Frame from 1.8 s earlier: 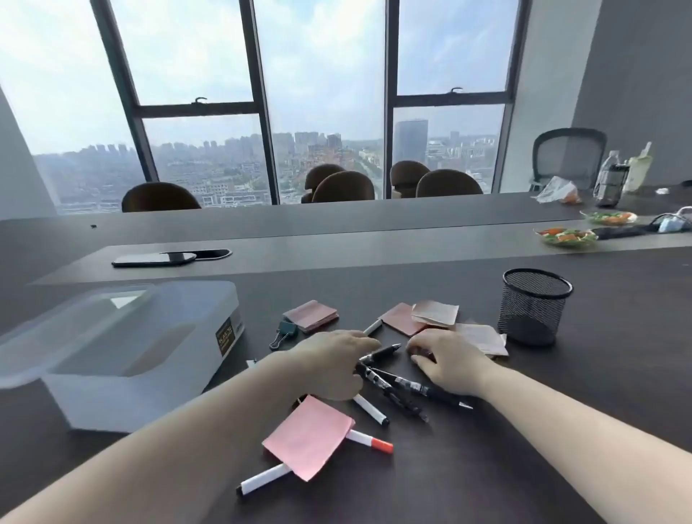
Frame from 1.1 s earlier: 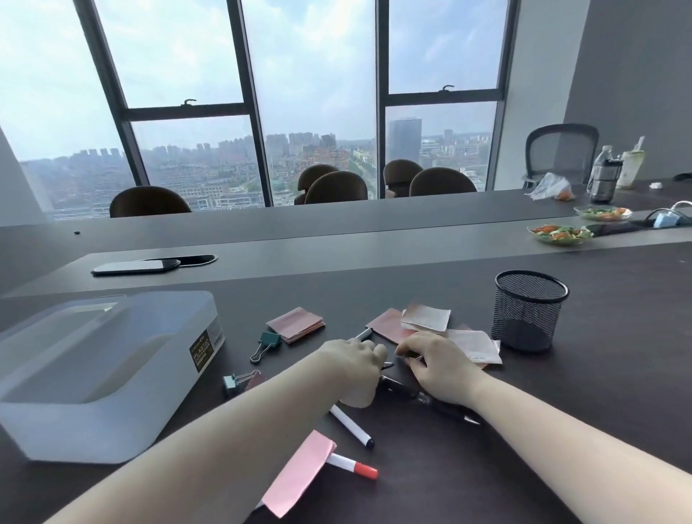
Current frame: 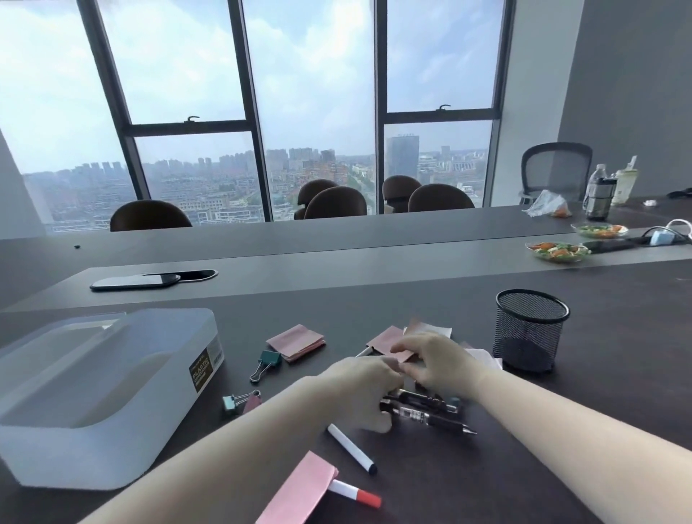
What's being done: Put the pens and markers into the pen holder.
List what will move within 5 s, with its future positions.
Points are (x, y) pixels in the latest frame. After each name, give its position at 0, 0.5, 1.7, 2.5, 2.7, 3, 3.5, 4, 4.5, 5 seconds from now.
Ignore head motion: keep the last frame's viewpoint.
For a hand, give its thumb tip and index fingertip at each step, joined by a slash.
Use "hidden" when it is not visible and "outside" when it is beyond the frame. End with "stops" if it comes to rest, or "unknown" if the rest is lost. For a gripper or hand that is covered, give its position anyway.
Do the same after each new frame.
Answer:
bunch of black pens: (416, 402) (354, 374) (292, 363) (269, 422) (279, 428) (280, 426) (269, 404) (267, 340) (286, 307) (329, 322)
white marker with red cap: (350, 492) (350, 492) (350, 492) (350, 506) (324, 459) (329, 427) outside (282, 398) (388, 338) (390, 347)
white marker with black ends: (350, 447) (350, 447) (343, 394) (321, 441) (326, 428) (331, 410) outside (282, 379) (399, 338) (398, 351)
white marker with black cap: outside outside outside outside outside outside outside (301, 452) (384, 369) (393, 358)
bright pink sticky note: (299, 492) (299, 492) (299, 492) (299, 492) (287, 480) (286, 478) (304, 461) (323, 444) stops
left hand: (387, 415)/(392, 399) (331, 383)/(330, 384) (269, 381)/(267, 376) (260, 454)/(236, 461) (280, 472)/(253, 450) (276, 465)/(257, 441) (254, 424)/(243, 419) (252, 364)/(250, 363) (296, 313)/(297, 327) (340, 329)/(339, 341)
right hand: (397, 361)/(388, 347) (364, 360)/(352, 363) (344, 404)/(347, 414) (332, 503)/(348, 469) (344, 460)/(352, 458) (335, 421)/(339, 410) outside/(260, 517) (242, 385)/(284, 408) (367, 327)/(392, 352) (369, 350)/(389, 355)

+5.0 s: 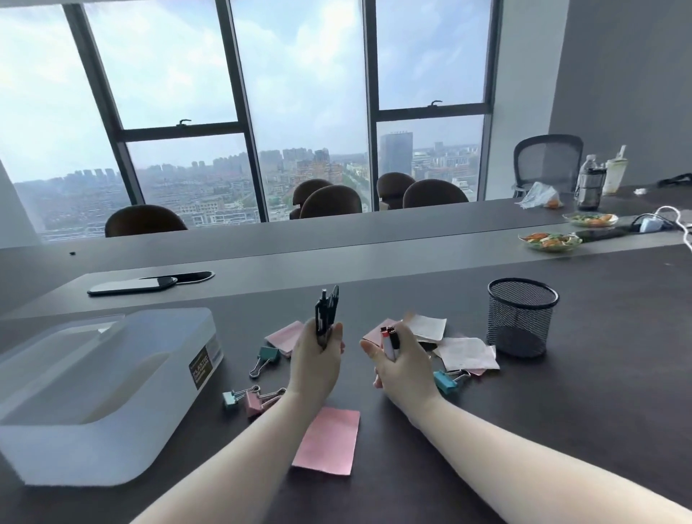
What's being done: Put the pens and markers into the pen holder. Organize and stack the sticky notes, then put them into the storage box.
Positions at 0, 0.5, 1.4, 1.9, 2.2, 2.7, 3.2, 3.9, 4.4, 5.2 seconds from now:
bunch of black pens: (325, 316) (339, 280) (493, 229) (499, 258) (498, 273) stops
white marker with red cap: (385, 337) (419, 288) (535, 242) (521, 318) (521, 318) hidden hidden hidden hidden hidden
white marker with black ends: (394, 341) (428, 291) (535, 242) hidden hidden hidden hidden hidden hidden hidden
white marker with black cap: (389, 348) (421, 295) (531, 247) hidden hidden hidden hidden hidden hidden hidden
pink sticky note pad: (287, 337) (287, 337) (287, 337) (287, 337) (287, 337) (296, 336) (304, 334) (305, 342) (294, 315) (303, 377)
pale pink sticky notes with writing: (425, 327) (425, 327) (425, 327) (425, 327) (425, 327) (425, 327) (416, 333) (419, 333) (410, 318) (393, 346)
pink sticky note: (377, 333) (377, 333) (377, 333) (377, 333) (377, 333) (377, 333) (377, 333) (377, 333) (377, 333) (374, 348)
left hand: (336, 323)/(335, 334) (362, 280)/(357, 302) (509, 238)/(506, 248) (522, 269)/(495, 264) (476, 251)/(454, 247) (333, 326)/(335, 324) (297, 327)/(284, 322) (302, 328)/(284, 325) (276, 307)/(275, 303) (299, 363)/(293, 362)
right hand: (365, 342)/(385, 346) (393, 284)/(418, 307) (507, 240)/(521, 255) (522, 256)/(516, 251) (513, 246)/(506, 241) (419, 310)/(418, 303) (397, 322)/(407, 309) (400, 339)/(418, 330) (405, 293)/(412, 291) (365, 357)/(404, 324)

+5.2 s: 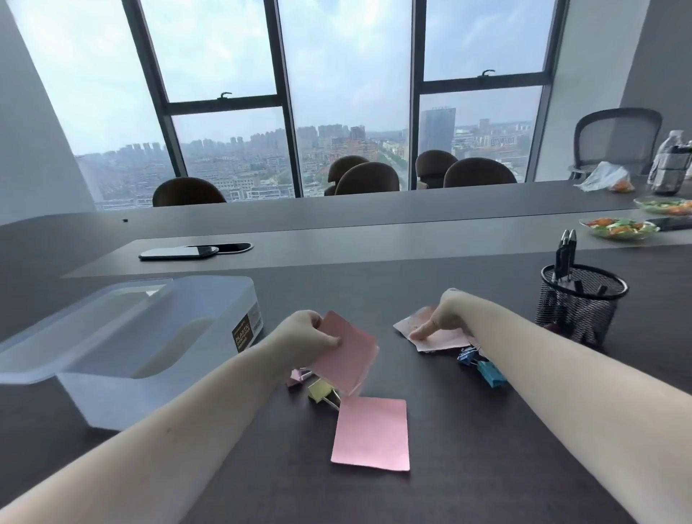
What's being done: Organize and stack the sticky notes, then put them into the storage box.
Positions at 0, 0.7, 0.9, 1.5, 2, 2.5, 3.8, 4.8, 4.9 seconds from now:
pink sticky note pad: (344, 352) (362, 421) (375, 455) (381, 478) (378, 462) (373, 450) (362, 350) (401, 309) (399, 317)
bright pink sticky note: (371, 432) (371, 432) (371, 432) (371, 432) (371, 432) (371, 432) (365, 355) hidden hidden
pale pink sticky notes with writing: (436, 330) (461, 314) (486, 313) (493, 356) (497, 359) (480, 345) (446, 301) (406, 306) (400, 317)
pink sticky note: (416, 330) (443, 308) (464, 305) (477, 345) (480, 348) (465, 335) (434, 274) hidden hidden
crumpled pale sticky notes: (510, 350) (510, 350) (510, 350) (504, 358) (508, 363) (494, 358) (449, 325) hidden hidden
left hand: (339, 338)/(334, 337) (376, 398)/(357, 394) (395, 434)/(384, 413) outside/(394, 423) (393, 507)/(381, 441) (389, 459)/(375, 439) (360, 344)/(359, 333) (390, 331)/(387, 314) (391, 332)/(387, 308)
right hand: (406, 338)/(449, 308) (449, 314)/(457, 300) (470, 313)/(481, 305) (478, 365)/(502, 359) (482, 369)/(499, 340) (467, 356)/(472, 322) (438, 308)/(450, 283) (399, 325)/(415, 286) (409, 329)/(410, 291)

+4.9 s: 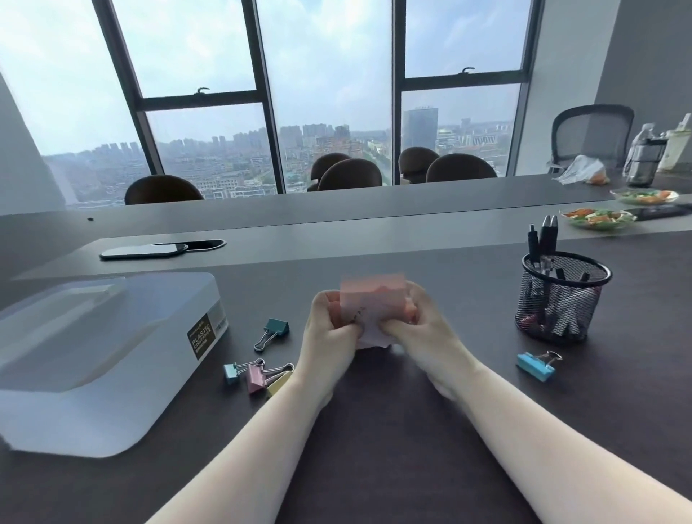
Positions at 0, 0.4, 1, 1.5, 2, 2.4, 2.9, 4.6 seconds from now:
pink sticky note pad: (372, 311) (370, 320) (365, 327) (371, 324) (368, 336) (374, 326) (364, 329) (138, 318)
left hand: (363, 328)/(358, 302) (363, 285)/(352, 291) (336, 302)/(346, 300) (362, 291)/(371, 311) (337, 281)/(352, 302) (363, 285)/(359, 307) (346, 285)/(359, 307) (133, 317)/(126, 314)
right hand: (383, 325)/(384, 283) (387, 319)/(394, 269) (372, 330)/(376, 272) (352, 283)/(382, 276) (383, 273)/(372, 302) (404, 277)/(377, 291) (370, 289)/(369, 297) (378, 290)/(366, 290)

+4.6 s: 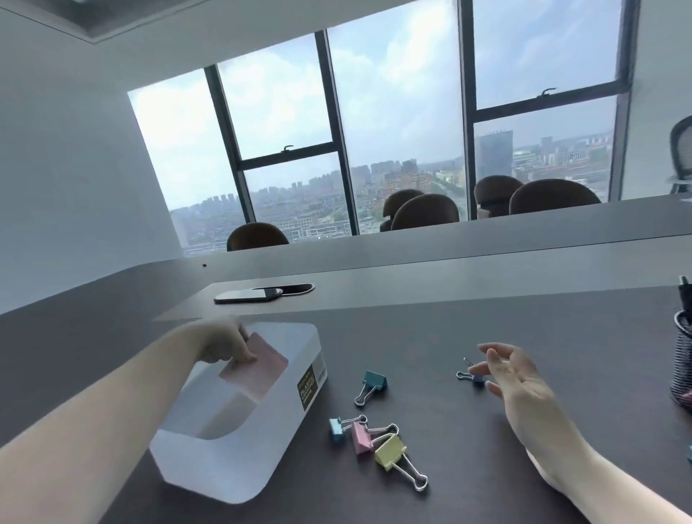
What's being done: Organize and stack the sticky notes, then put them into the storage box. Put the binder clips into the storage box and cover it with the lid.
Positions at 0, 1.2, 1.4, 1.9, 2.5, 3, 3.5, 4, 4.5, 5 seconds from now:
pink sticky note pad: (255, 366) (261, 380) stops
left hand: (251, 365)/(246, 362) (253, 359)/(250, 350) (240, 339)/(247, 339) (301, 312)/(296, 313) (377, 411)/(367, 409) (374, 400)/(361, 402) (381, 383)/(346, 402) (345, 357)/(347, 346) (360, 330)/(358, 349) (388, 370)/(368, 365)
right hand: (488, 351)/(473, 349) (478, 357)/(460, 369) (481, 356)/(464, 371) (625, 426)/(629, 399) (606, 448)/(568, 430) (481, 352)/(482, 345) (462, 374)/(473, 377) (453, 385)/(473, 394) (418, 405)/(463, 421) (377, 480)/(399, 424)

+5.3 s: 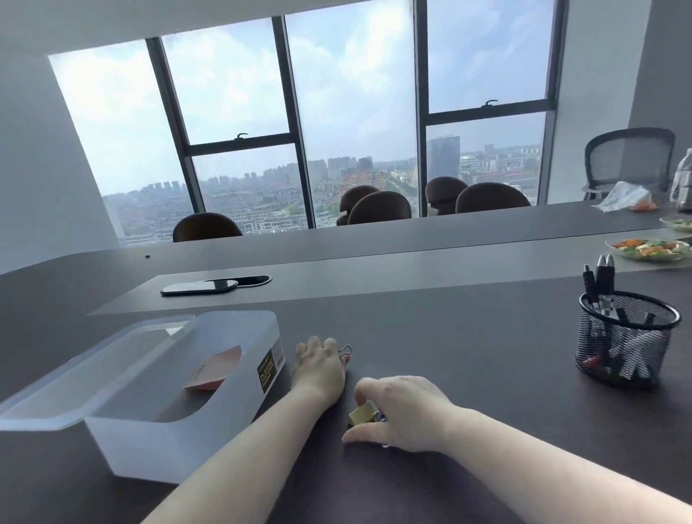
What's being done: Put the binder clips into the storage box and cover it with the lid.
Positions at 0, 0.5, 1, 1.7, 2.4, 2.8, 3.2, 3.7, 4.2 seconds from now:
yellow binder clip: (363, 414) (367, 398) (356, 349) hidden hidden (209, 391) (209, 391) (209, 391) hidden
translucent plastic box lid: (90, 372) (90, 372) (90, 372) (90, 372) (90, 372) (90, 372) (87, 352) (82, 322) (183, 352)
left hand: (343, 353)/(330, 354) (345, 344)/(336, 340) (317, 293)/(308, 301) (162, 360)/(142, 369) (180, 359)/(177, 356) (82, 351)/(63, 349) unknown
right hand: (341, 433)/(363, 399) (346, 411)/(369, 396) (338, 354)/(345, 345) (166, 370)/(173, 355) (202, 364)/(207, 365) (230, 329)/(251, 306) (259, 318)/(273, 325) (267, 302)/(282, 314) (297, 325)/(319, 342)

